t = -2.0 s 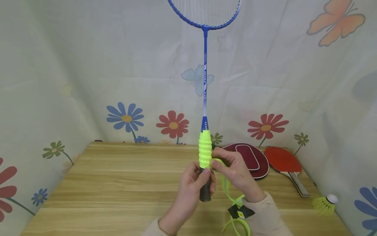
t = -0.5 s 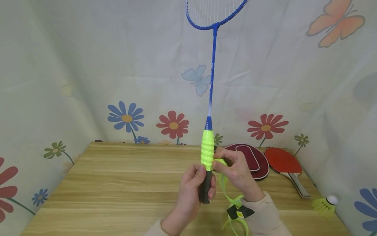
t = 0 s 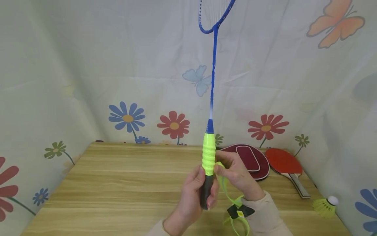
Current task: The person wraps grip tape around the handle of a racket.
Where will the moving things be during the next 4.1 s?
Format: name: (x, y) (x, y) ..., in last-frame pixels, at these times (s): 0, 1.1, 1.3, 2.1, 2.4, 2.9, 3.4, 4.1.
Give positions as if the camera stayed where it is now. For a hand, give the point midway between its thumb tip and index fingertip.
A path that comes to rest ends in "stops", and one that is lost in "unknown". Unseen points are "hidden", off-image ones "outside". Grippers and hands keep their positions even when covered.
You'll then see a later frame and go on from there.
blue badminton racket: (211, 104) (218, 97) (223, 95) (216, 95) (210, 95) (206, 94) (203, 96) (204, 100)
neon yellow grip tape: (209, 163) (210, 154) (209, 150) (208, 153) (206, 153) (204, 152) (203, 155) (205, 159)
left hand: (205, 168) (204, 162) (207, 162) (210, 167) (210, 168) (204, 162) (202, 165) (209, 179)
right hand: (205, 161) (206, 155) (206, 152) (207, 153) (205, 153) (204, 153) (205, 155) (201, 160)

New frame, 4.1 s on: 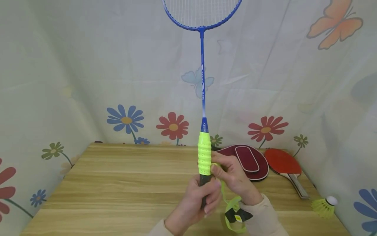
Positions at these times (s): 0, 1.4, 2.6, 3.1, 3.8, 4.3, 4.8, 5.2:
blue badminton racket: (203, 103) (207, 99) (210, 102) (210, 101) (216, 93) (216, 93) (214, 95) (211, 96)
neon yellow grip tape: (205, 163) (210, 158) (212, 162) (212, 160) (211, 151) (212, 151) (212, 155) (211, 157)
left hand: (209, 183) (211, 178) (214, 181) (216, 179) (211, 173) (211, 174) (213, 178) (213, 178)
right hand: (201, 164) (209, 160) (208, 161) (207, 162) (208, 152) (208, 151) (209, 154) (208, 157)

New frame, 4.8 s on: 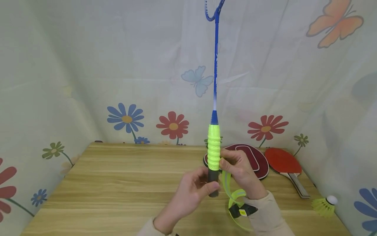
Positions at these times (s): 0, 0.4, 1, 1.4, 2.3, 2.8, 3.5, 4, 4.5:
blue badminton racket: (215, 96) (212, 96) (212, 96) (215, 94) (216, 91) (215, 92) (213, 88) (213, 87) (218, 92)
left hand: (215, 179) (215, 180) (218, 177) (211, 170) (213, 171) (217, 175) (212, 172) (215, 172) (218, 179)

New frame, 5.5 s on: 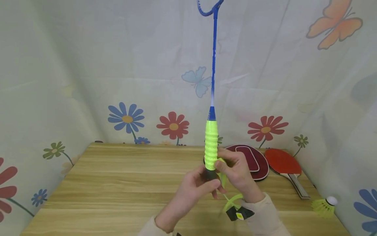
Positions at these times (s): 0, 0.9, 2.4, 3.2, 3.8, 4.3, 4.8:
blue badminton racket: (213, 91) (222, 87) (220, 91) (215, 89) (211, 89) (202, 91) (210, 91)

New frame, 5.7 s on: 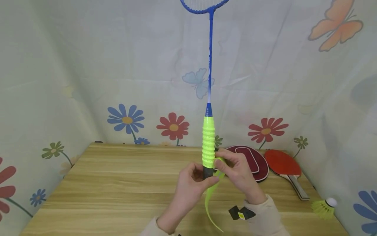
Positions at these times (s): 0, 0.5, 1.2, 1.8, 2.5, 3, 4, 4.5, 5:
left hand: (209, 172) (214, 177) (216, 176) (210, 172) (211, 173) (212, 174) (209, 169) (210, 173) (210, 174)

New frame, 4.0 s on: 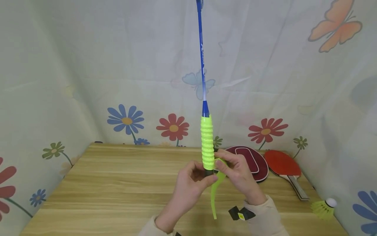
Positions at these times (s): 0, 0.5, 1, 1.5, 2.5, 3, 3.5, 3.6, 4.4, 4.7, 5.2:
blue badminton racket: (204, 86) (207, 89) (205, 90) (211, 87) (222, 86) (222, 87) (225, 85) (228, 86) (231, 86) (236, 88) (239, 89)
neon yellow grip tape: (208, 151) (209, 153) (209, 153) (211, 151) (214, 150) (215, 153) (213, 150) (213, 150) (217, 150) stops

